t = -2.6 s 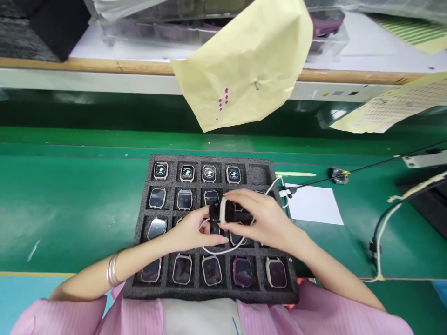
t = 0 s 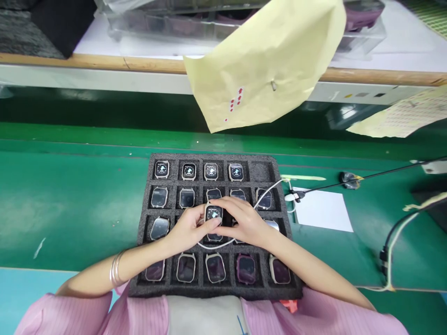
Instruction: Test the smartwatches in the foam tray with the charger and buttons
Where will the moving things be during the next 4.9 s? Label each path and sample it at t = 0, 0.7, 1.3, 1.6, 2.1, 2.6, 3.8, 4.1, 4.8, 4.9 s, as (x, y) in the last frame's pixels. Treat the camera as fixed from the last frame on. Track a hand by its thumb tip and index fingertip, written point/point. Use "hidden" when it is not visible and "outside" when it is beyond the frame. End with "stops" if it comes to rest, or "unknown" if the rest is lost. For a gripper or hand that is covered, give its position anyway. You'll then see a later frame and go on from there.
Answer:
square silver smartwatch: (214, 216) (215, 218) (264, 172) stops
square silver smartwatch: (264, 198) (264, 198) (264, 198) (264, 198) (270, 202) (217, 217) (215, 222) stops
left hand: (220, 218)/(220, 218) (225, 225)/(222, 223) (228, 234)/(225, 223) (228, 236)/(225, 229) (226, 239)/(223, 226) (227, 228)/(219, 224) (224, 229)/(220, 228) stops
right hand: (211, 229)/(209, 204) (213, 234)/(213, 212) (269, 191)/(265, 184) (271, 206)/(275, 206) (261, 207)/(269, 197) (217, 224)/(214, 209) (210, 236)/(214, 212) stops

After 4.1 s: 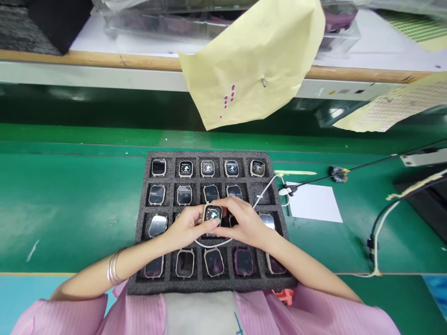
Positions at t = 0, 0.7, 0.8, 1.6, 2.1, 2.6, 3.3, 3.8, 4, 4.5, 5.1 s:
black charger with white cable: hidden hidden hidden (214, 215) (215, 214) hidden hidden hidden hidden hidden (198, 200)
square silver smartwatch: (213, 215) (213, 216) (213, 216) (265, 193) stops
square silver smartwatch: (234, 192) (234, 192) (234, 192) (234, 192) (234, 194) (215, 214) (210, 213) (211, 213) (212, 214) (212, 215) (239, 193)
left hand: (220, 220)/(218, 220) (220, 221)/(218, 221) (220, 222)/(219, 220) (224, 233)/(220, 225) (223, 228)/(222, 220) (225, 237)/(223, 213) (220, 217)/(211, 220) (221, 217)/(211, 220) (220, 219)/(210, 222) (221, 219)/(211, 222) (206, 206)/(208, 209)
right hand: (208, 229)/(211, 206) (209, 229)/(212, 206) (209, 230)/(212, 206) (268, 198)/(265, 181) (236, 202)/(227, 186) (219, 222)/(209, 204) (211, 222)/(204, 201) (211, 224)/(205, 199) (210, 226)/(205, 198) (208, 230)/(207, 200) (236, 200)/(234, 182)

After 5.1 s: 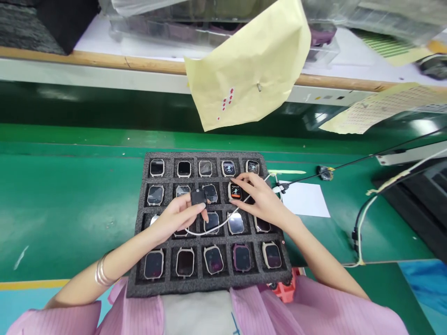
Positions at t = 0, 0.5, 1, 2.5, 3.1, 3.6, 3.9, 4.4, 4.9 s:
black charger with white cable: (198, 198) (201, 205) hidden hidden hidden hidden hidden (178, 215) (174, 214)
square silver smartwatch: (210, 194) (208, 191) (201, 207) (198, 208) (199, 209) (198, 211) (201, 218) (201, 202) (201, 189)
left hand: (207, 203)/(208, 207) (209, 215)/(208, 212) (209, 229)/(205, 211) (207, 212)/(200, 216) (208, 212)/(204, 213) (207, 216)/(203, 217) (210, 230)/(207, 218) (186, 231)/(186, 223) (183, 230)/(186, 216)
right hand: (234, 198)/(231, 181) (210, 200)/(206, 188) (202, 217)/(197, 201) (197, 219)/(194, 198) (197, 220)/(194, 198) (199, 223)/(195, 203) (201, 225)/(197, 206) (191, 201)/(186, 190) (184, 201)/(177, 188)

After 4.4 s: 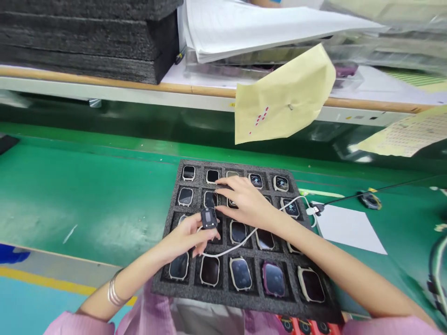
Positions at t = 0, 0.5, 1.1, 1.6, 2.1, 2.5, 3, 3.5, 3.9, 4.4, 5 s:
black charger with white cable: (209, 218) (205, 216) hidden hidden hidden hidden hidden (198, 224) (190, 229) (186, 223) hidden
square silver smartwatch: (232, 208) (232, 198) stops
square silver smartwatch: (210, 199) (215, 195) (205, 221) (207, 224) (207, 224) (207, 224) (206, 226) (210, 215) (209, 200) (207, 190) (206, 179)
square silver smartwatch: (185, 196) (185, 196) (185, 196) (185, 196) (185, 196) (185, 196) (185, 196) (185, 196) (185, 196) (186, 189) (191, 226)
left hand: (218, 232)/(216, 228) (215, 231)/(215, 221) (215, 226)/(209, 228) (214, 226)/(210, 230) (215, 228)/(213, 231) (215, 227)/(209, 233) (213, 229)/(211, 230) (211, 235)/(209, 231) (198, 240)/(200, 238) (195, 231)/(196, 229) (198, 234)/(195, 233)
right hand: (219, 208)/(216, 197) (215, 206)/(210, 192) (208, 231)/(201, 217) (210, 230)/(202, 214) (209, 236)/(201, 215) (208, 237)/(202, 215) (206, 236)/(200, 217) (207, 224)/(204, 205) (197, 205)/(192, 191) (184, 195)/(186, 187) (192, 233)/(183, 222)

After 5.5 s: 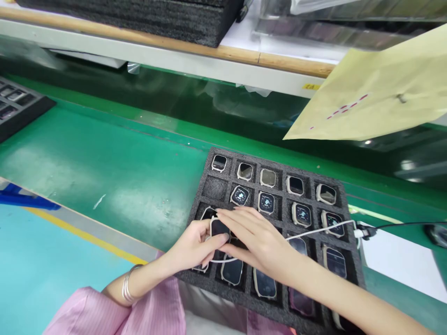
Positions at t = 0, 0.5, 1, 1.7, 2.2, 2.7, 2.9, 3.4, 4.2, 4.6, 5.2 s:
dark gray foam tray of watches: (266, 233) (269, 226) (270, 203) stops
square silver smartwatch: (220, 230) (221, 231) (230, 225) (228, 234) (215, 174) stops
square silver smartwatch: (209, 213) (209, 213) (209, 213) (209, 213) (209, 213) (209, 213) (214, 199) (230, 204) (218, 223) (220, 226) (221, 228)
left hand: (232, 233)/(222, 240) (232, 231)/(226, 239) (243, 227)/(236, 233) (240, 238)/(234, 242) (233, 246)/(228, 233) (229, 245)/(224, 235) (228, 244)/(225, 234) (232, 246)/(227, 227) (230, 228)/(224, 234) (232, 230)/(223, 234) (231, 233)/(224, 230)
right hand: (222, 240)/(217, 215) (236, 298)/(236, 252) (257, 263)/(257, 230) (227, 256)/(227, 219) (208, 183)/(212, 165) (214, 207)/(222, 196) (217, 207)/(221, 196) (229, 213)/(228, 203) (222, 233)/(216, 214) (221, 237)/(217, 216) (222, 242)/(219, 219)

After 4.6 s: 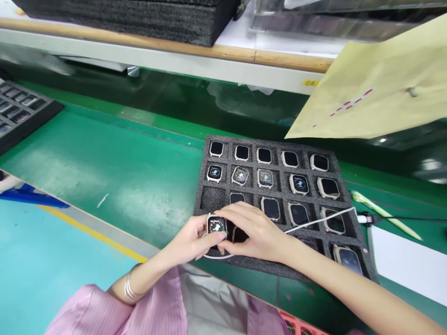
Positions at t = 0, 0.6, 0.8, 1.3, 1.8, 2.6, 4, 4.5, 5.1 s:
black charger with white cable: hidden hidden (220, 229) (228, 226) (223, 222) hidden hidden (231, 234) (253, 232)
square silver smartwatch: (217, 226) (219, 228) (222, 195) (214, 199) stops
square silver smartwatch: (237, 198) (237, 198) (237, 198) (237, 198) (237, 224) (229, 230) (231, 237) (245, 210) (242, 206)
left hand: (229, 231)/(221, 235) (228, 234)/(222, 231) (236, 258)/(227, 235) (243, 250)/(238, 236) (244, 256)/(238, 227) (241, 234)/(232, 235) (241, 243)/(232, 243) (248, 263)/(242, 240) (268, 259)/(262, 243)
right hand: (219, 237)/(214, 216) (219, 243)/(216, 219) (217, 210)/(217, 190) (243, 210)/(238, 196) (239, 233)/(233, 215) (229, 240)/(223, 220) (231, 246)/(228, 225) (241, 220)/(240, 201) (276, 218)/(273, 206)

